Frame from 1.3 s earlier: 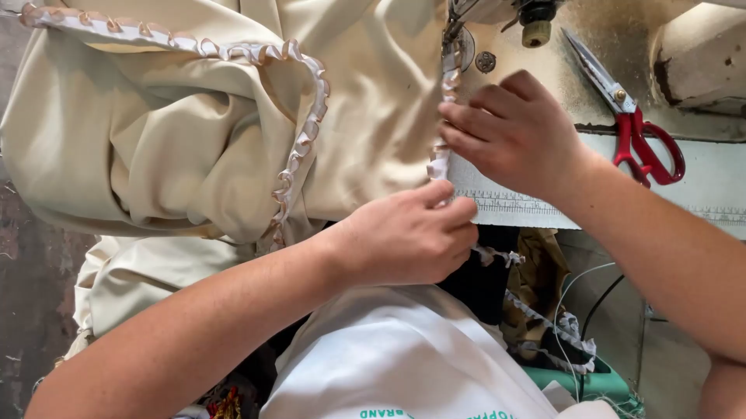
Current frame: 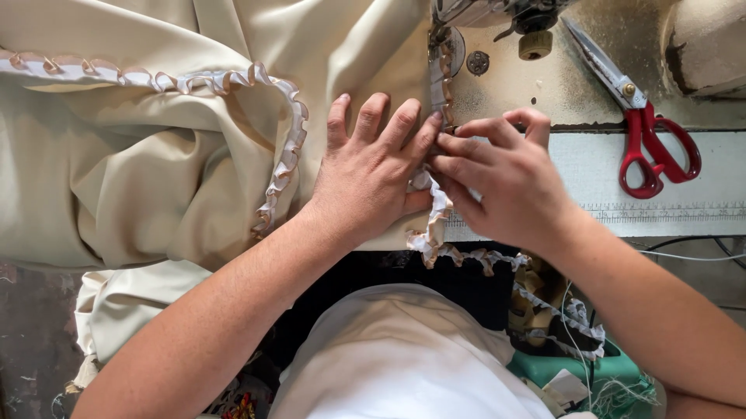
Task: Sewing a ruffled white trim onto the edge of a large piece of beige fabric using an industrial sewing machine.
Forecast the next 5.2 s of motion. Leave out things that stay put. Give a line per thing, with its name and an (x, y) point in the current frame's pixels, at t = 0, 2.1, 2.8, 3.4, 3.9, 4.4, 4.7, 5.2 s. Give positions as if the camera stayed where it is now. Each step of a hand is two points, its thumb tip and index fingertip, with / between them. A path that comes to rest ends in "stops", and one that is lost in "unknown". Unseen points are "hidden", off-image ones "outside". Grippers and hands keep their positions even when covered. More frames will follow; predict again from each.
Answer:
large beige satin fabric: (227, 140) (220, 173) (175, 168) (224, 160) (218, 158) (219, 157) (211, 172) (181, 187)
ruffled white trim: (436, 198) (307, 232) (352, 195) (438, 172) (501, 162) (516, 196) (450, 294) (329, 231)
left hand: (433, 196)/(434, 117) (324, 167)/(351, 140) (314, 133)/(320, 118) (462, 229)/(459, 206) (429, 286)/(451, 232) (421, 247)/(425, 207) (397, 175)/(456, 217) (308, 174)/(312, 151)
right hand: (438, 173)/(432, 168) outside (476, 149)/(470, 125) (453, 129)/(436, 112) (519, 116)/(507, 120) (532, 315)/(533, 312) outside (447, 240)/(420, 208)

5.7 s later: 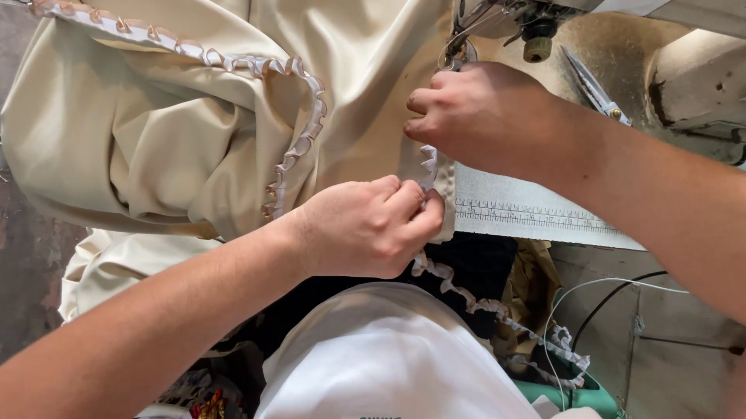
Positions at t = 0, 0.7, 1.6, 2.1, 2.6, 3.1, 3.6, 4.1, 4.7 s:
large beige satin fabric: (239, 122) (256, 116) (260, 117) (259, 110) (260, 104) (253, 107) (253, 107) (247, 109) (248, 112)
ruffled white trim: (429, 169) (470, 173) (459, 190) (444, 176) (446, 167) (467, 190) (410, 152) (427, 123) (463, 154)
left hand: (423, 225)/(429, 204) (457, 173)/(436, 106) (454, 187)/(453, 114) (442, 185)/(448, 124) (440, 163)/(449, 100) (440, 130)/(434, 86) (414, 146)/(397, 181) (411, 129)/(432, 121) (457, 167)/(433, 100)
right hand: (449, 122)/(443, 145) (480, 129)/(483, 133) (471, 145)/(458, 143) (486, 97)/(462, 77) (478, 85)/(471, 55) (476, 199)/(458, 195) (500, 144)/(486, 131) (437, 126)/(427, 70) (491, 103)/(484, 93)

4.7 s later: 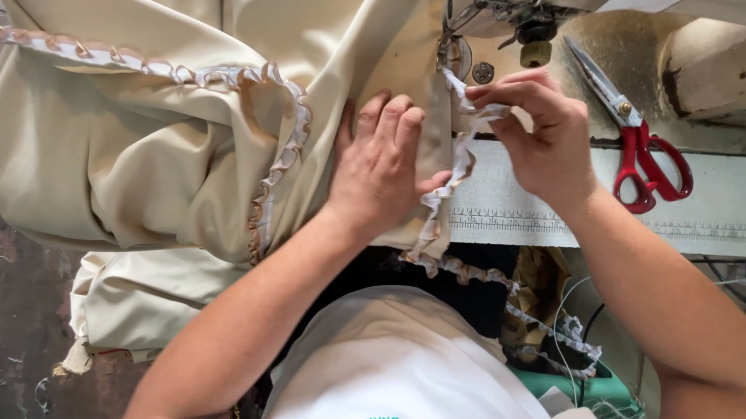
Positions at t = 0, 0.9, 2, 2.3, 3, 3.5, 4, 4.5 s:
large beige satin fabric: (227, 134) (237, 127) (250, 121) (255, 108) (237, 124) (218, 167) (218, 167) (228, 160)
ruffled white trim: (455, 169) (438, 176) (421, 191) (419, 187) (441, 217) (263, 242) (412, 213) (451, 217)
left hand: (451, 177)/(421, 111) (444, 190)/(418, 113) (420, 186)/(436, 135) (429, 180)/(439, 121) (451, 162)/(449, 105) (345, 169)/(358, 121) (408, 259)/(401, 248) (464, 302)/(471, 297)
right hand: (482, 113)/(474, 104) (460, 142)/(453, 135) (476, 112)/(451, 102) (473, 102)/(452, 88) (515, 297)/(512, 290) outside (456, 160)/(463, 116) (455, 140)/(445, 161)

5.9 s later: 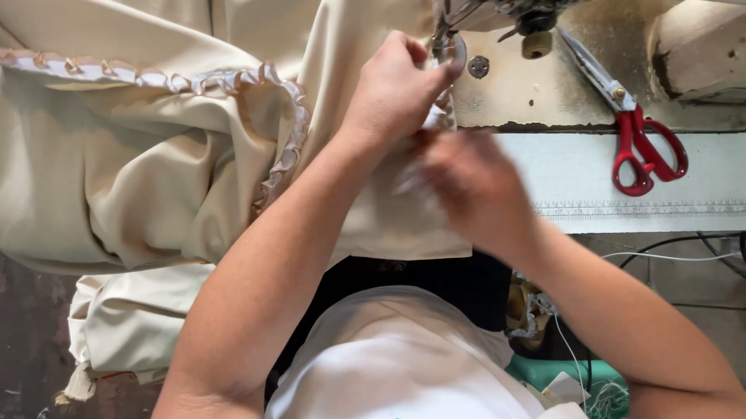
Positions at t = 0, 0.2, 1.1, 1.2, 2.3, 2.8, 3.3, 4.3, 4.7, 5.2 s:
large beige satin fabric: (227, 134) (224, 135) (230, 140) (229, 141) (231, 141) (238, 137) (235, 139) (226, 133) (206, 159) (206, 159)
ruffled white trim: (425, 157) (458, 143) (471, 158) (475, 165) (441, 177) (434, 176) (442, 175) (471, 208) (284, 319) (352, 210)
left hand: (443, 66)/(424, 59) (419, 88)/(411, 57) (464, 181)/(486, 129) (479, 178)/(485, 122) (438, 193)/(419, 105) (433, 194)/(435, 103) (442, 189)/(440, 110) (433, 167)/(443, 86) (357, 162)/(435, 210) (317, 204)/(343, 147)
right hand: (430, 160)/(421, 169) (463, 113)/(455, 105) (450, 130)/(459, 86) (457, 117)/(452, 106) (435, 147)/(431, 142) (439, 149)/(432, 151) (463, 93)/(444, 73) (517, 263)/(512, 259) outside (458, 222)/(437, 185)

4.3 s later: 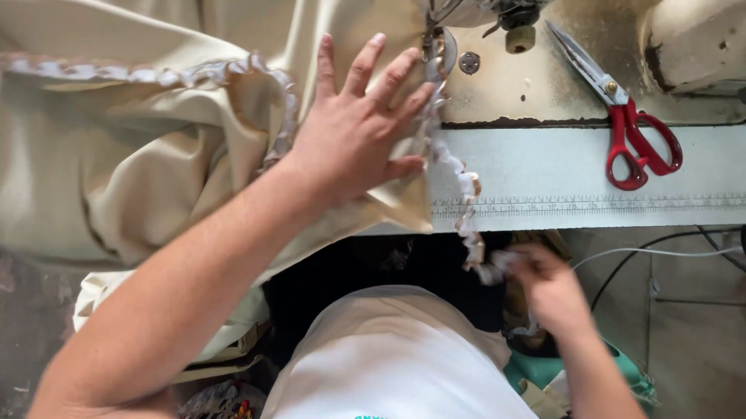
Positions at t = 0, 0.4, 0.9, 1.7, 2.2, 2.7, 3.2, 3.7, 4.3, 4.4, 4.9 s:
large beige satin fabric: (221, 128) (199, 152) (199, 152) (199, 152) (221, 133) (234, 128) (236, 127) (245, 126) (205, 115) (207, 124) (205, 140)
ruffled white trim: (469, 204) (271, 305) (345, 203) (450, 180) (443, 179) (438, 183) (432, 178) (424, 181) (434, 165) (451, 163) (375, 252)
left hand: (428, 160)/(437, 80) (348, 153)/(428, 202) (311, 197)/(335, 139) (437, 203)/(452, 173) (436, 195)/(414, 119) (441, 202)/(434, 110) (432, 206)/(429, 124) (418, 207)/(434, 124) (424, 182)/(435, 99) (437, 175)/(441, 94) (417, 150)/(449, 141)
right hand: (515, 258)/(509, 254) outside (451, 214)/(431, 178) (465, 115)/(468, 131) (445, 148)/(436, 148) (442, 158)/(432, 159) (476, 88)/(437, 69) (475, 89)/(439, 68) (527, 259)/(507, 244) (514, 274)/(516, 238) unknown

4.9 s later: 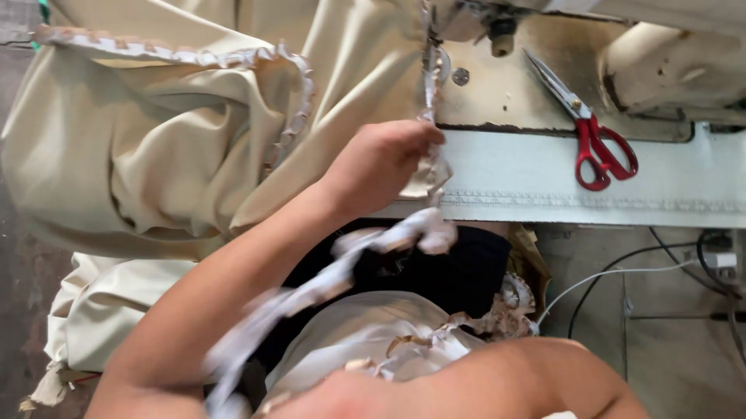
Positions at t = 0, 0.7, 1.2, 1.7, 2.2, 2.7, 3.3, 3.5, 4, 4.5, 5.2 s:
large beige satin fabric: (233, 122) (242, 117) (242, 117) (251, 116) (258, 116) (257, 115) (257, 106) (252, 103) (222, 39) (228, 91) (235, 100)
ruffled white trim: (373, 241) (391, 157) (429, 172) (442, 178) (436, 186) (421, 170) (408, 171) (408, 167) (414, 169) (398, 236) (422, 134)
left hand: (415, 151)/(443, 142) (389, 184)/(396, 178) (437, 188)/(442, 141) (442, 171)/(414, 118) (426, 176)/(431, 116) (442, 179)/(444, 116) (425, 184)/(435, 127) (427, 169)/(441, 108) (444, 155)/(432, 87) (433, 149)/(397, 126) (420, 164)/(421, 158)

